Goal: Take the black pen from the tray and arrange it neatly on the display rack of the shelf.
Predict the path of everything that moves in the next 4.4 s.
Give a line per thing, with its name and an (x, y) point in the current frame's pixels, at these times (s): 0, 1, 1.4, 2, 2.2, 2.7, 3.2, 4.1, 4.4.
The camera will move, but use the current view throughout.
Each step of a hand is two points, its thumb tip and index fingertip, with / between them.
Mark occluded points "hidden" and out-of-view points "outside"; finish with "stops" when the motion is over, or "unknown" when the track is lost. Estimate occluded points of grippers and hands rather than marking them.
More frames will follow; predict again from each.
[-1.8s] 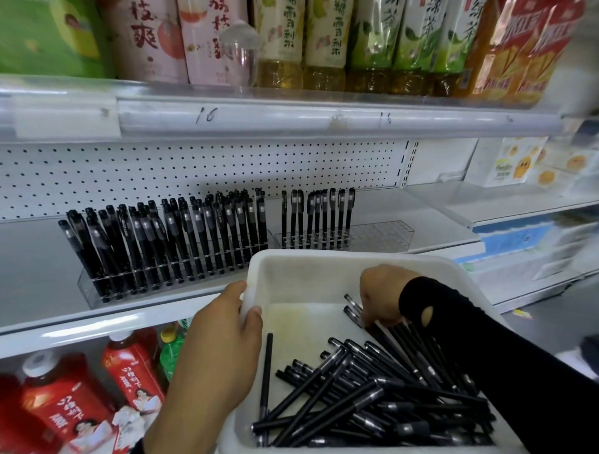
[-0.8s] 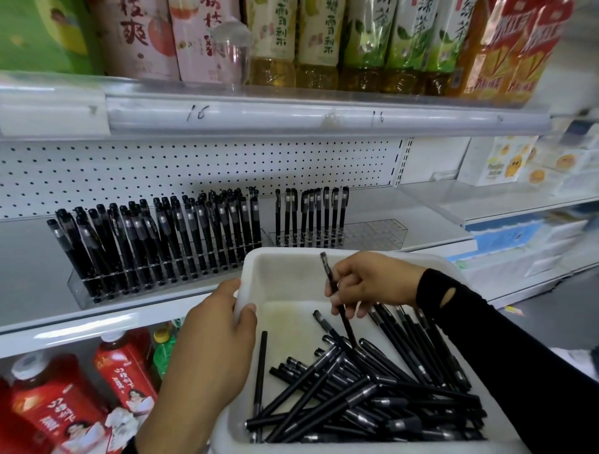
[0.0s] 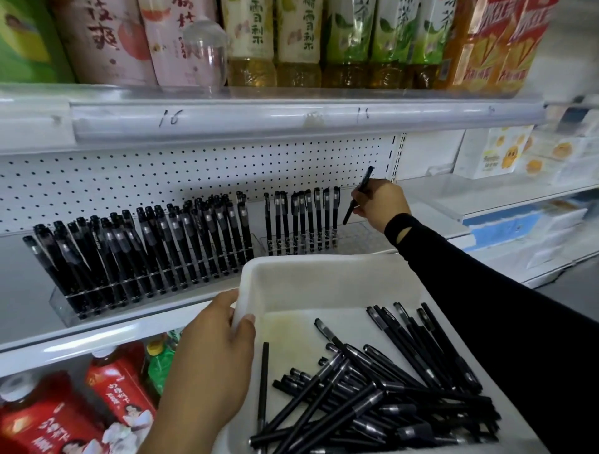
white plastic tray: (363, 365) (360, 362) (375, 370) (370, 369) (369, 368) (370, 368) (367, 364) (378, 372) (378, 373)
black pen: (358, 196) (343, 215) stops
black pen: hidden hidden hidden (397, 348) (383, 326) (375, 194) (356, 197) (353, 215) (353, 215)
black pen: (343, 349) (340, 346) (354, 355) (350, 356) (348, 354) (349, 353) (349, 348) (360, 359) (359, 358)
left hand: (247, 308)/(253, 286) (248, 310)/(255, 286) (256, 310)/(262, 286) (251, 310)/(256, 284) (252, 310)/(258, 284) (252, 311)/(258, 284) (256, 311)/(261, 285) stops
right hand: (356, 193)/(354, 198) (346, 221)/(355, 217) (369, 266)/(390, 274) (389, 348)/(388, 330) (368, 317)/(370, 319) (375, 188)/(380, 186) (361, 191)/(361, 186) (382, 249)/(394, 257) (355, 347)/(375, 341)

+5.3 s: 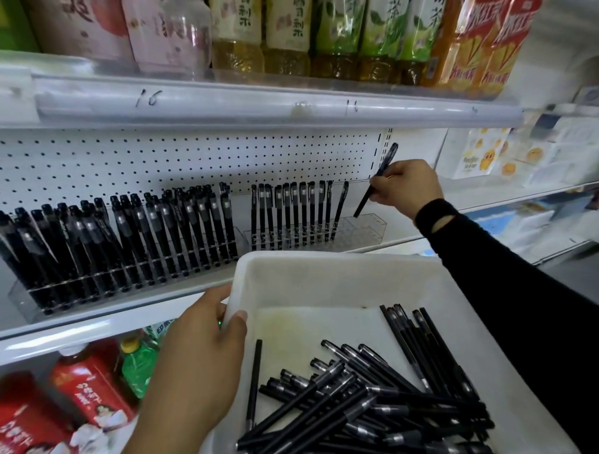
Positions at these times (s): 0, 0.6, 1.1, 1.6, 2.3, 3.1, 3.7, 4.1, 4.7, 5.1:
black pen: (375, 181) (347, 203) (344, 209) stops
black pen: hidden hidden hidden hidden (403, 356) (383, 337) (389, 184) (361, 193) (351, 209) (351, 209)
right hand: (371, 182)/(374, 185) (348, 204)/(357, 214) (336, 215)/(346, 208) (348, 208)/(360, 212) (402, 338)/(381, 335) (390, 335)/(380, 328) (374, 195)/(374, 197) (360, 198)/(358, 206) (354, 217)/(361, 207) (384, 309)/(400, 309)

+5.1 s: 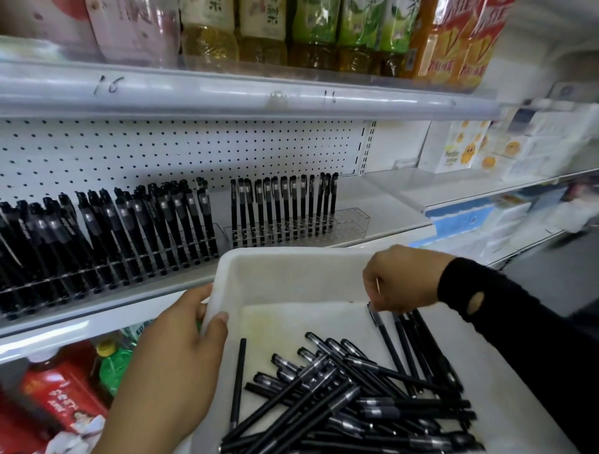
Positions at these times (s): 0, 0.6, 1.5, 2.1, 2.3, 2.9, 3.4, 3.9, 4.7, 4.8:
white plastic tray: (344, 358) (341, 359) (338, 344) (342, 349) (347, 355) (342, 357) (344, 345) (343, 340) (343, 344) (343, 346)
black pen: (388, 343) (367, 271) (344, 195) (341, 202) stops
black pen: hidden hidden (397, 327) (402, 333) (408, 337) (363, 300) (369, 176) (354, 178) (348, 201) (348, 201)
left hand: (224, 307)/(231, 279) (217, 305)/(223, 277) (224, 306)/(232, 280) (222, 306)/(229, 280) (224, 307)/(231, 278) (218, 306)/(224, 277) (226, 308)/(230, 275) (228, 302)/(226, 267) (228, 309)/(233, 278) (229, 309)/(235, 279)
right hand: (365, 302)/(381, 302) (366, 271)/(374, 281) (344, 196)/(349, 204) (372, 206)/(372, 214) (386, 284)/(410, 288) (359, 290)/(373, 297) (370, 178)/(368, 182) (357, 178)/(358, 184) (353, 203)/(360, 204) (361, 202)/(364, 205)

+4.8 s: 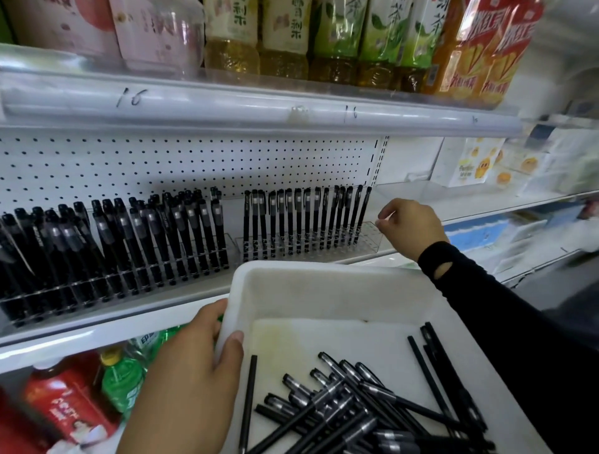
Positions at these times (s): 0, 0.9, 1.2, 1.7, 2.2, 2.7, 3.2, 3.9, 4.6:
white plastic tray: (359, 374) (363, 392) (360, 388) (359, 386) (364, 391) (359, 375) (357, 368) (361, 365) (360, 376)
black pen: (431, 381) (386, 350) (361, 298) (342, 355) (411, 220) (383, 193) (369, 213) stops
right hand: (377, 218)/(380, 220) (373, 332)/(372, 321) (373, 310)/(381, 304) (356, 357)/(355, 350) (389, 234)/(390, 239) (377, 199)/(378, 208) (362, 218)/(373, 221) (372, 218)/(368, 213) (343, 330)/(339, 330)

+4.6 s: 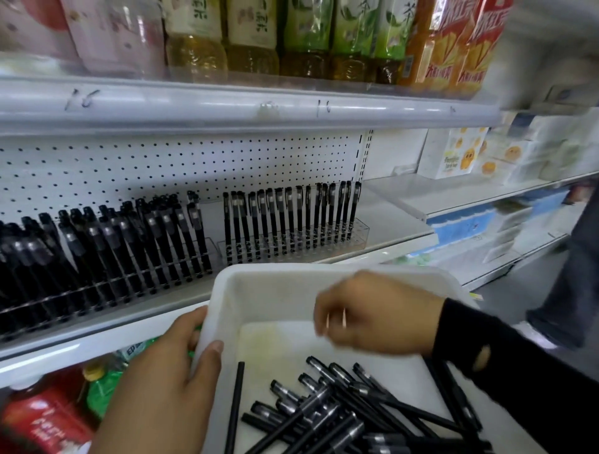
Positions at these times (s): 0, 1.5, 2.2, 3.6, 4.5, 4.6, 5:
white plastic tray: (344, 376) (295, 405) (288, 402) (302, 407) (295, 403) (294, 402) (289, 395)
black pen: hidden (276, 328) (234, 207) (227, 230) stops
black pen: hidden hidden (291, 403) (321, 390) (260, 201) (253, 196) (241, 219)
left hand: (221, 338)/(225, 301) (157, 348)/(170, 313) (159, 352)/(174, 319) stops
right hand: (327, 330)/(323, 331) (279, 319)/(254, 322) (227, 209)/(226, 211) (293, 386)/(313, 368) (257, 185)/(260, 180) (253, 181)/(257, 175) (238, 206)/(242, 204)

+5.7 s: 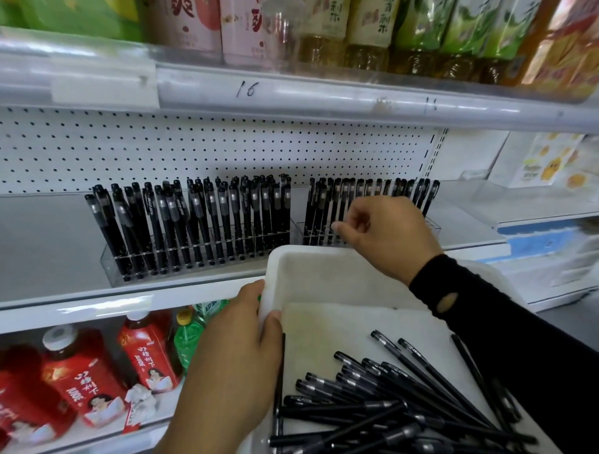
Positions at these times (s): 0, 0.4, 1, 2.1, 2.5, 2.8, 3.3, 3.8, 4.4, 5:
white plastic tray: (387, 359) (394, 365) (396, 369) (394, 356) stops
black pen: (410, 364) (412, 366) (374, 294) (334, 211) (332, 208) (330, 209) (336, 211) stops
black pen: hidden hidden (439, 384) (430, 369) (430, 368) (432, 369) (430, 370) (446, 377) (358, 180) (339, 191)
right hand: (335, 226)/(355, 239) (397, 361)/(405, 339) (356, 280)/(368, 288) (331, 206)/(334, 210) (324, 203)/(336, 211) (324, 212)/(339, 220) (369, 291)/(394, 301) (409, 362)/(414, 353) (355, 177)/(360, 175) (341, 188)/(347, 185)

